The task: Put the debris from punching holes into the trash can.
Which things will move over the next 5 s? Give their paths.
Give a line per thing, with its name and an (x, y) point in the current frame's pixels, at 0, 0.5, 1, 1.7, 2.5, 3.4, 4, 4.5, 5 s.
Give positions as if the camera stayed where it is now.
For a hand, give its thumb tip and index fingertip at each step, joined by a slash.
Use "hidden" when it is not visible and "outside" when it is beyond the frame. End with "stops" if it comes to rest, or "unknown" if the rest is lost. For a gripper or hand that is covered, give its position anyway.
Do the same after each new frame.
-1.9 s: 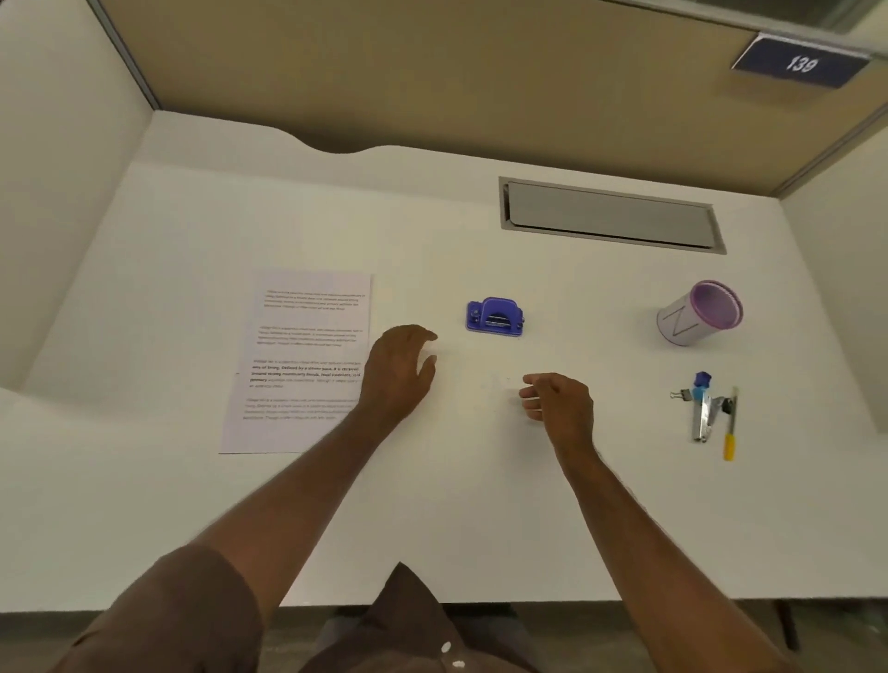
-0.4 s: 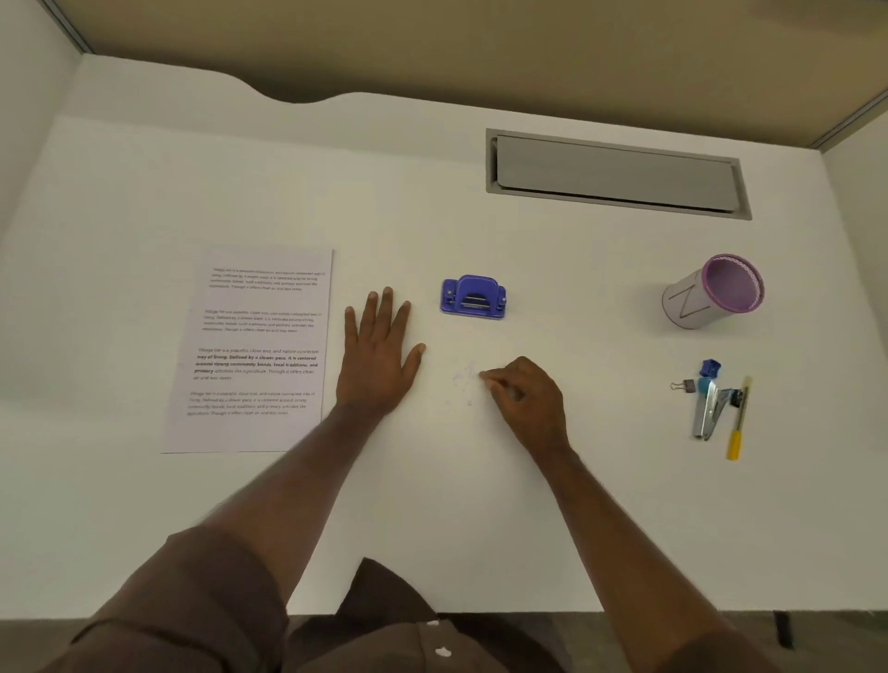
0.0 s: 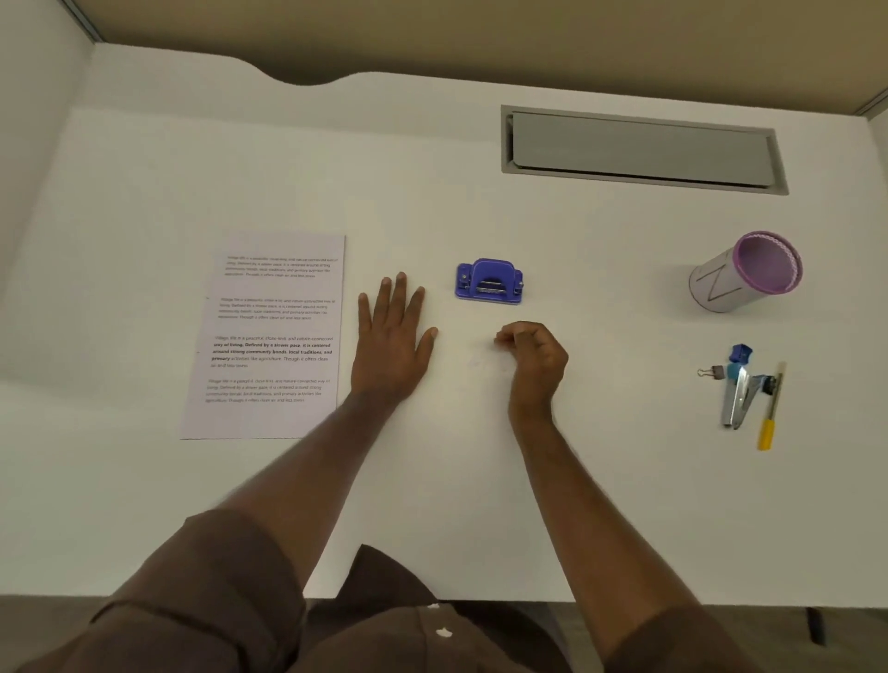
small white paper punch scraps: (481, 361) (466, 368) (461, 354) (475, 342) hidden (499, 333) (784, 241) (807, 248) (792, 253)
left hand: (427, 328)/(415, 290) (415, 322)/(414, 290) (403, 322)/(412, 289) (410, 322)/(413, 290) stops
right hand: (515, 334)/(502, 335) (495, 387)/(488, 417) (455, 376)/(445, 405) (508, 349)/(499, 374) (480, 362)/(464, 343) (497, 334)/(512, 322) (762, 253)/(790, 240) (793, 258)/(800, 240) (796, 247)/(790, 242)

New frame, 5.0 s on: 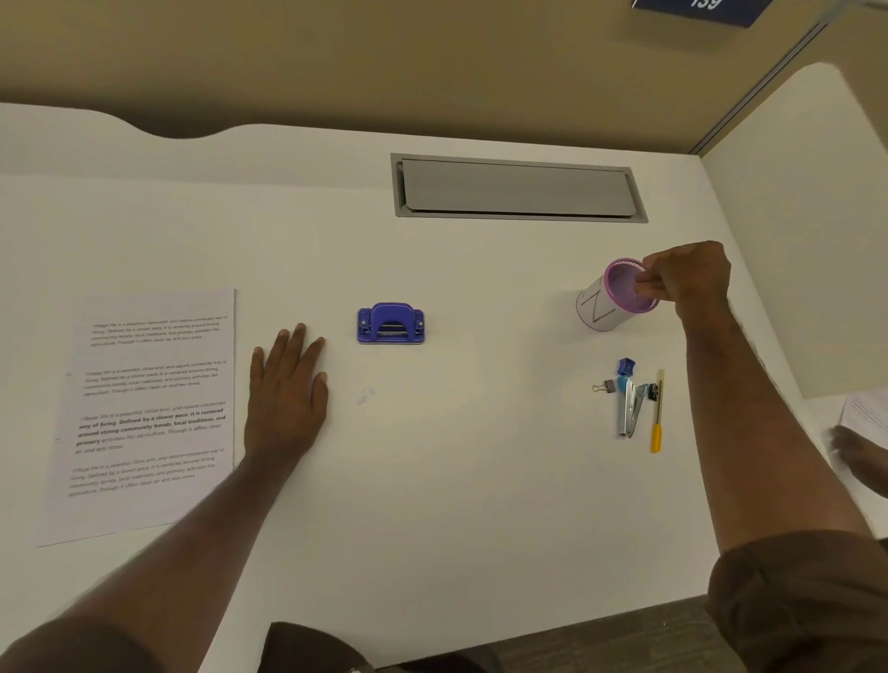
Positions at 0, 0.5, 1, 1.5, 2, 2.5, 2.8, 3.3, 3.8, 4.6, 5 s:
small white paper punch scraps: (365, 395) (365, 395) (365, 395) (363, 398) (361, 401) (361, 393) (357, 396) hidden hidden hidden (642, 284)
right hand: (652, 272)/(647, 268) (652, 267)/(657, 254) (441, 364)/(430, 356) (354, 356)/(342, 392) (379, 377)/(374, 416) (387, 383)/(386, 391) (368, 396)/(367, 395) (364, 397)/(359, 391) (371, 399)/(362, 389) (564, 302)/(560, 301) (642, 280)/(649, 282)

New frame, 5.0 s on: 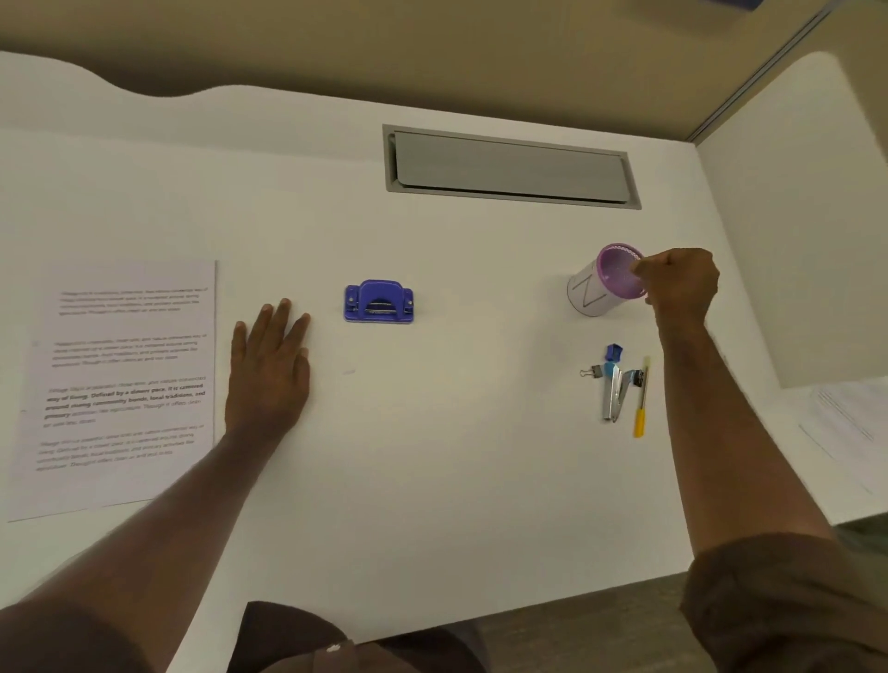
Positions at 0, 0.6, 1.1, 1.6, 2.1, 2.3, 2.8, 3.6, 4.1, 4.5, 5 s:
small white paper punch scraps: (350, 370) (350, 370) (350, 370) (350, 369) (348, 369) hidden hidden hidden (642, 265) hidden hidden
right hand: (634, 265)/(641, 268) (657, 261)/(660, 264) (428, 343)/(426, 344) (363, 362)/(364, 373) (363, 369)/(367, 375) (364, 373)/(365, 374) (363, 375)/(365, 368) (654, 259)/(647, 271) (642, 262)/(647, 269) (664, 238)/(667, 244) (390, 371)/(387, 369)

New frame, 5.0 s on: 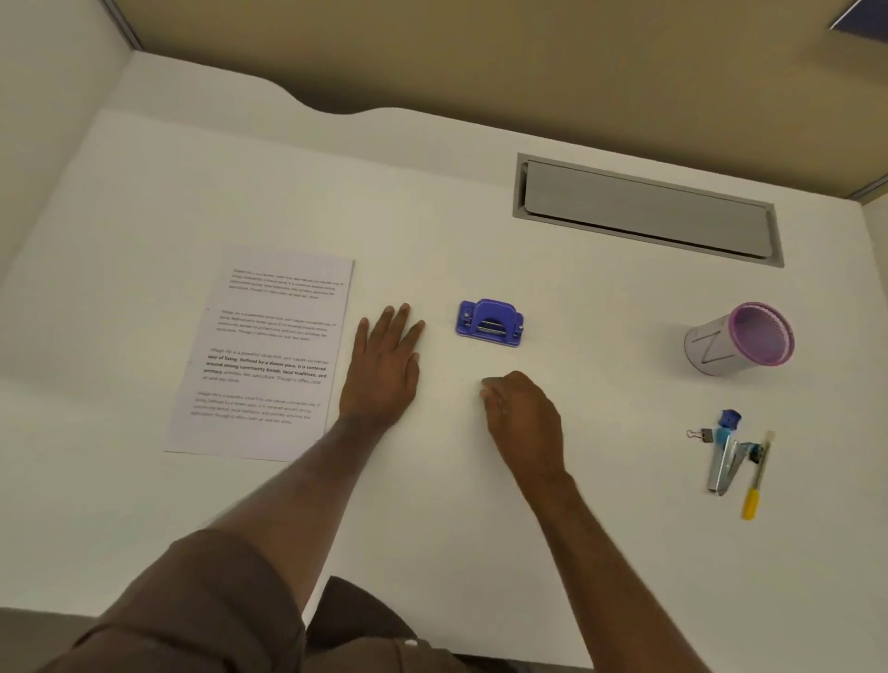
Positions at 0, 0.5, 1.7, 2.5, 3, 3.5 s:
small white paper punch scraps: (455, 384) (456, 377) hidden hidden hidden (774, 325)
right hand: (492, 390)/(488, 388) (469, 385)/(475, 381) (464, 382)/(455, 381) (565, 349)/(559, 350) (784, 326)/(782, 332) (774, 322)/(785, 331)

